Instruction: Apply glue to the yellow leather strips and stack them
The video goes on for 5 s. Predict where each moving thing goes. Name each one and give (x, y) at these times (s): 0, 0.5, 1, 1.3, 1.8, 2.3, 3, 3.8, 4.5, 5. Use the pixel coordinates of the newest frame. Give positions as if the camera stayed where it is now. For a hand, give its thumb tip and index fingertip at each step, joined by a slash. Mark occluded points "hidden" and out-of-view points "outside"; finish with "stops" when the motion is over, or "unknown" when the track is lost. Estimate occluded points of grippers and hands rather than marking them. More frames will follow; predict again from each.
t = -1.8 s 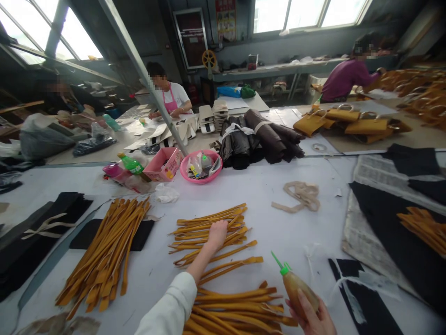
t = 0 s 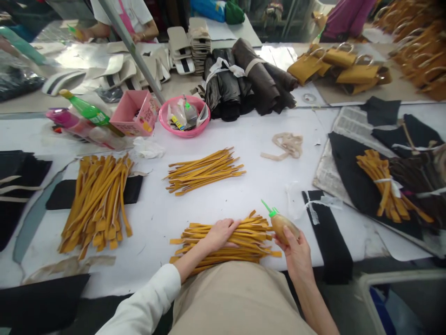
glue squeeze bottle with green nozzle: (284, 229) (279, 245) (290, 229) (295, 229) (292, 224) (296, 227) (282, 238) (285, 246) (278, 246) (282, 239)
yellow leather strip: hidden hidden hidden (224, 222) (222, 212) (228, 243) (218, 239) (217, 254) (218, 257) (221, 255)
left hand: (237, 248)/(241, 223) (231, 227)/(229, 217) (225, 217)/(225, 213) (249, 209)/(248, 206) (248, 195)/(250, 195) (249, 213)/(239, 227) (239, 214)/(241, 221) (239, 230)/(237, 230) (240, 226)/(239, 233) (241, 226)/(241, 232)
right hand: (284, 228)/(286, 225) (279, 246)/(282, 240) (291, 228)/(291, 224) (297, 229)/(295, 225) (295, 225)/(293, 220) (301, 230)/(296, 220) (281, 246)/(287, 226) (281, 254)/(293, 233) (278, 254)/(286, 236) (277, 249)/(288, 229)

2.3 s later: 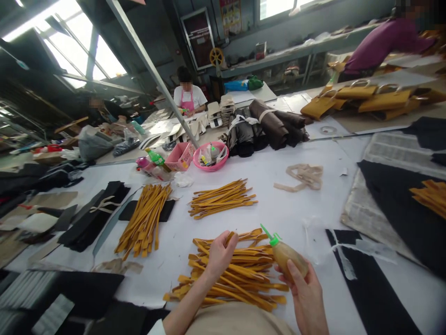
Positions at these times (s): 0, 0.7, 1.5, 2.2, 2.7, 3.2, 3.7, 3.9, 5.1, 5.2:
glue squeeze bottle with green nozzle: (289, 260) (266, 265) (263, 270) (260, 271) (269, 268) (261, 269) (266, 276) (268, 276) (270, 267) (263, 268)
yellow leather strip: (215, 258) (212, 256) (207, 265) (208, 269) (210, 268) (211, 267) (211, 268) (210, 267) (211, 263) (211, 263)
left hand: (236, 234)/(228, 247) (230, 234)/(234, 243) (225, 247)/(225, 248) (226, 244)/(227, 252) (228, 245)/(229, 252) (230, 247)/(231, 252) (230, 245)/(230, 252) (230, 244)/(230, 252) stops
right hand: (289, 261)/(292, 253) (261, 270)/(276, 255) (259, 278)/(271, 258) (259, 281)/(267, 262) (263, 278)/(278, 259) (257, 278)/(271, 259) (262, 286)/(275, 265) (262, 286)/(276, 265) (263, 274)/(278, 257) (259, 276)/(272, 256)

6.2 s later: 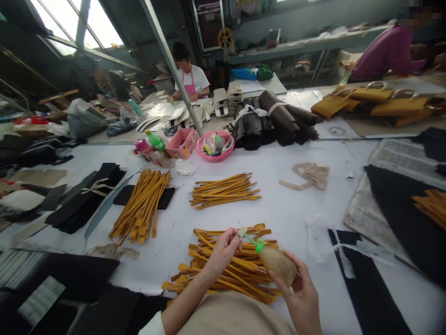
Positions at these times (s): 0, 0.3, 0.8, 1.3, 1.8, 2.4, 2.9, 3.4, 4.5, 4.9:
glue squeeze bottle with green nozzle: (277, 263) (285, 267) (302, 263) (301, 264) (298, 263) (295, 272) (293, 283) (284, 277) (282, 272) (282, 273)
yellow leather strip: (219, 255) (216, 253) (211, 209) (223, 203) (223, 203) (223, 203) (223, 203) hidden hidden hidden
yellow leather strip: hidden hidden hidden (229, 237) (220, 244) (217, 262) (217, 260) (218, 262) (219, 257) (219, 256)
left hand: (242, 235)/(241, 242) (236, 231)/(238, 241) (238, 191)/(240, 195) (254, 233)/(254, 234) (245, 230)/(245, 240) (251, 243)/(239, 255) (241, 243)/(241, 252) (240, 250)/(241, 255) (240, 247)/(240, 246) (241, 242)/(240, 244)
right hand: (273, 272)/(286, 254) (285, 268)/(286, 255) (303, 262)/(303, 257) (302, 263)/(303, 260) (300, 264)/(303, 258) (295, 275)/(297, 262) (288, 292)/(301, 269) (282, 289)/(294, 270) (275, 279)/(290, 260) (276, 283)/(291, 264)

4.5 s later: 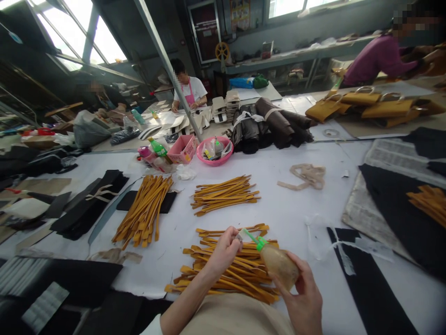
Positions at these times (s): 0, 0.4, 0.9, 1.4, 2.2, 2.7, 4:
glue squeeze bottle with green nozzle: (279, 263) (279, 264) (279, 260) (273, 258) (279, 253) (271, 251) (296, 247)
yellow leather strip: (220, 253) (219, 253) (220, 252) (220, 251) (220, 249) (220, 248) (217, 212)
left hand: (239, 241)/(239, 240) (240, 237)/(239, 239) (240, 235)/(238, 237) (241, 233)/(239, 237) (241, 229)/(238, 233) (241, 229)/(239, 233) (253, 222)/(253, 222)
right hand: (273, 269)/(286, 251) (274, 274)/(287, 255) (275, 270)/(289, 253) (270, 266)/(283, 250) (273, 258)/(287, 245) (268, 259)/(281, 243) (294, 245)/(302, 244)

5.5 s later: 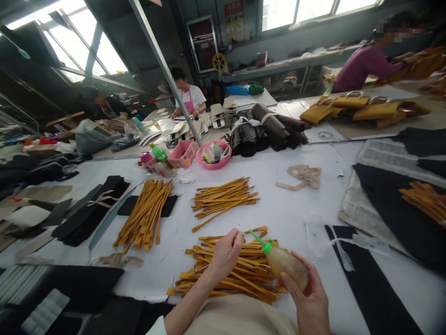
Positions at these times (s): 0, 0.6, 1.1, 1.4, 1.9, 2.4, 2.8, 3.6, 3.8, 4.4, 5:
glue squeeze bottle with green nozzle: (286, 267) (278, 266) (273, 262) (276, 260) (271, 257) (276, 257) (279, 257) (272, 260) (278, 257) (278, 253) (275, 251)
yellow leather strip: (218, 258) (220, 255) (218, 256) (219, 255) (219, 253) (220, 252) (219, 251) stops
left hand: (240, 234)/(242, 245) (244, 234)/(242, 242) (240, 240)/(239, 243) (238, 240)/(239, 241) (239, 239)/(238, 239) (239, 238)/(238, 238) (238, 237)/(238, 237) (238, 235)/(237, 236) stops
right hand: (283, 272)/(293, 256) (273, 274)/(285, 255) (271, 269)/(279, 251) (274, 267)/(283, 249) (270, 264)/(279, 248) (270, 262)/(283, 246) (273, 262)/(287, 248) (269, 266)/(280, 250) (271, 262)/(284, 249) (272, 258)/(284, 247) (270, 257)/(283, 246)

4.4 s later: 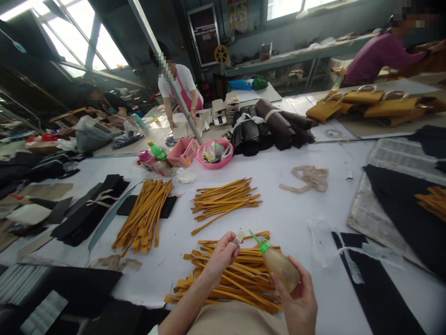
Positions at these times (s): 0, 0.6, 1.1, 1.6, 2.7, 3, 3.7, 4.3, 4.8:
glue squeeze bottle with green nozzle: (281, 267) (278, 264) (268, 259) (277, 260) (310, 263) (308, 261) (297, 266) (296, 277) (295, 285)
yellow leather strip: (218, 259) (218, 258) (217, 256) (220, 255) (225, 206) (225, 206) hidden hidden hidden
yellow leather strip: hidden hidden hidden hidden (226, 238) (230, 237) (220, 265) (222, 276) (222, 275)
left hand: (238, 244)/(237, 244) (238, 243)/(236, 244) (238, 242)/(237, 241) (240, 238)/(239, 241) (255, 221)/(256, 217) (255, 235)/(256, 234) (245, 244)/(238, 254) (249, 250)/(244, 264) (245, 249)/(247, 260)
right hand: (274, 273)/(288, 260) (272, 272)/(286, 259) (265, 266)/(277, 251) (270, 265)/(284, 252) (307, 261)/(319, 260) (304, 260)/(316, 258) (294, 267)/(304, 259) (295, 280)/(304, 268) (292, 289)/(303, 272)

